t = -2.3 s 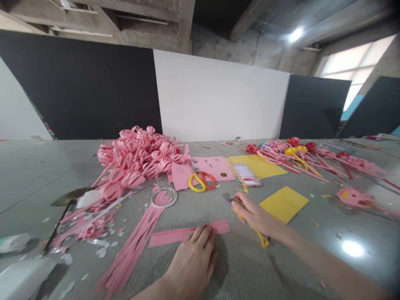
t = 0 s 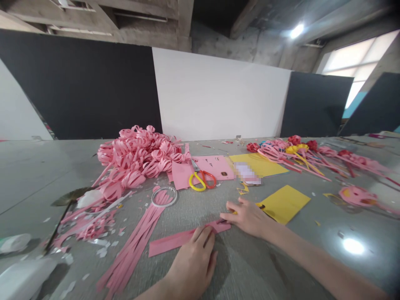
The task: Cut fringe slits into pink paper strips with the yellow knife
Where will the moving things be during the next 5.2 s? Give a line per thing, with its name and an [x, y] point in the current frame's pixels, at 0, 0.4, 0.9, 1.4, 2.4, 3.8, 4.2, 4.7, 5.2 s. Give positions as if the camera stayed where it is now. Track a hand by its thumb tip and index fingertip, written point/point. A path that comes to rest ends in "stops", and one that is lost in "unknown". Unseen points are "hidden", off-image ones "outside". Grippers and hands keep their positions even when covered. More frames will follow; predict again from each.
yellow utility knife: [241, 212] [244, 212] [249, 204] [240, 213] [237, 214] [243, 205] [244, 237] [242, 244] [240, 247]
pink paper strip: [190, 237] [190, 237] [191, 236] [193, 233] [193, 234] [192, 237] [201, 246] [203, 246] [202, 259]
left hand: [212, 252]/[219, 236] [213, 252]/[220, 235] [212, 250]/[219, 235] [212, 251]/[217, 238] [212, 251]/[217, 239] [201, 226]/[209, 230] [210, 226]/[212, 231] [209, 225]/[211, 235] [217, 225]/[214, 237]
right hand: [230, 216]/[223, 217] [231, 216]/[225, 217] [238, 208]/[231, 206] [226, 218]/[220, 214] [226, 218]/[216, 217] [229, 208]/[228, 200] [224, 226]/[225, 215] [223, 230]/[226, 224] [220, 232]/[219, 213]

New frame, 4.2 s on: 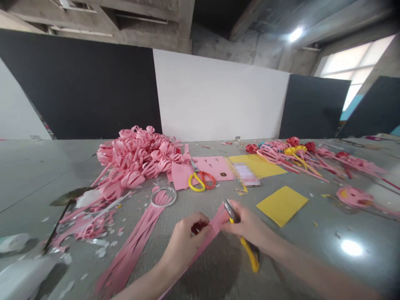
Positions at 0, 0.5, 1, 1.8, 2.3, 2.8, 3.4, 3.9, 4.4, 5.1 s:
yellow utility knife: [242, 238] [240, 244] [238, 247] [242, 238] [243, 215] [235, 212] [232, 218] [232, 219] [234, 219] [239, 218]
pink paper strip: [200, 246] [201, 246] [201, 258] [199, 241] [199, 235] stops
left hand: [209, 226]/[210, 231] [208, 225]/[210, 235] [216, 225]/[212, 237] [202, 231]/[211, 230] [198, 258]/[211, 237] stops
right hand: [222, 226]/[224, 216] [221, 230]/[225, 224] [218, 232]/[218, 213] [226, 223]/[226, 210] [228, 206]/[232, 196] [227, 217]/[224, 221] [225, 222]/[214, 220] [222, 224]/[214, 222] [223, 223]/[217, 222] [228, 222]/[220, 222]

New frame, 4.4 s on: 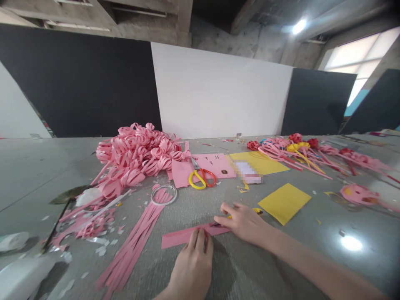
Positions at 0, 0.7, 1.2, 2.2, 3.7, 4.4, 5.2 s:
yellow utility knife: [236, 217] [241, 216] [243, 216] [242, 242] [245, 209] [236, 217] [232, 219]
pink paper strip: [200, 232] [200, 232] [200, 233] [212, 247] [205, 233] stops
left hand: [199, 256]/[209, 236] [198, 255]/[209, 235] [198, 255]/[210, 237] [218, 226]/[218, 231] [196, 250]/[207, 243] [207, 253]/[211, 237] [209, 253]/[212, 239]
right hand: [225, 221]/[218, 220] [229, 220]/[222, 220] [230, 219]/[224, 220] [222, 220]/[233, 230] [241, 194]/[244, 204] [228, 220]/[215, 218] [223, 223]/[212, 220]

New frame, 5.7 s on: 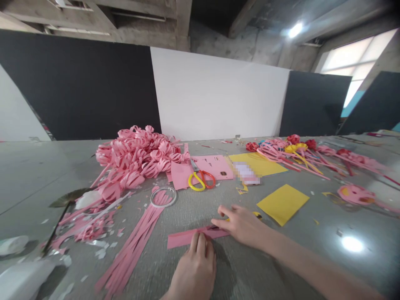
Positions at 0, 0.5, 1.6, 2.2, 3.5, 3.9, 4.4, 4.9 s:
yellow utility knife: [233, 220] [236, 219] [246, 218] [242, 214] [232, 222] [235, 220] [238, 219] [242, 218]
right hand: [224, 225]/[215, 223] [224, 224]/[217, 223] [232, 221]/[227, 221] [230, 217]/[220, 212] [222, 225]/[212, 222] [225, 224]/[215, 222] [227, 222]/[217, 222] [229, 223]/[220, 223]

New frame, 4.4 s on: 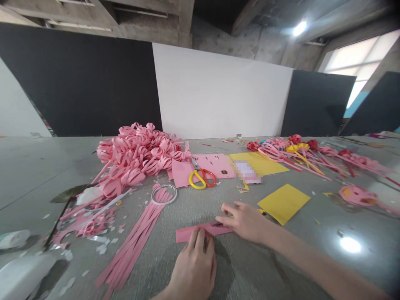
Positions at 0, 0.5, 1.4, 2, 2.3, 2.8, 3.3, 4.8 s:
yellow utility knife: [238, 217] [243, 217] [244, 243] [244, 243] [249, 218] [242, 219] [252, 227] [237, 213]
pink paper strip: [211, 229] [211, 229] [214, 242] [217, 228] [209, 224] [208, 231] [210, 232] [214, 231]
left hand: [207, 254]/[213, 239] [207, 252]/[214, 242] [217, 226]/[218, 228] [214, 227]/[214, 225] [198, 226]/[205, 226] [200, 227]/[209, 231] [192, 253]/[202, 240] [212, 256]/[215, 240]
right hand: [227, 220]/[218, 220] [229, 221]/[221, 221] [220, 221]/[231, 226] [222, 217]/[231, 222] [236, 196]/[242, 200] [230, 217]/[231, 215] [230, 222]/[230, 219] [227, 216]/[223, 218]

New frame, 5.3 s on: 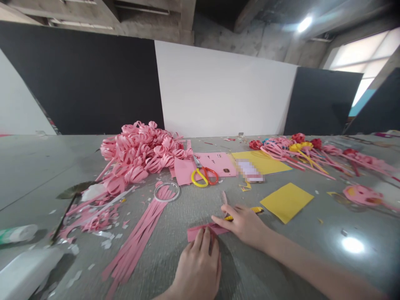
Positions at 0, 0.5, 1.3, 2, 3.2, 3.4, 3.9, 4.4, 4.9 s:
yellow utility knife: [235, 216] [234, 216] [237, 216] [239, 215] [247, 237] [247, 237] [246, 240] [248, 244] [249, 246]
left hand: [213, 254]/[217, 237] [213, 253]/[217, 239] [212, 254]/[216, 241] [212, 253]/[216, 239] [203, 231]/[213, 230] [207, 229]/[212, 232] [206, 224]/[208, 229] [206, 226]/[209, 231] [205, 223]/[206, 227]
right hand: [228, 221]/[214, 218] [225, 221]/[214, 219] [226, 220]/[217, 219] [228, 218]/[219, 219] [226, 206]/[227, 217] [226, 207]/[228, 219] [224, 210]/[224, 222] [224, 216]/[226, 229] [223, 218]/[226, 231]

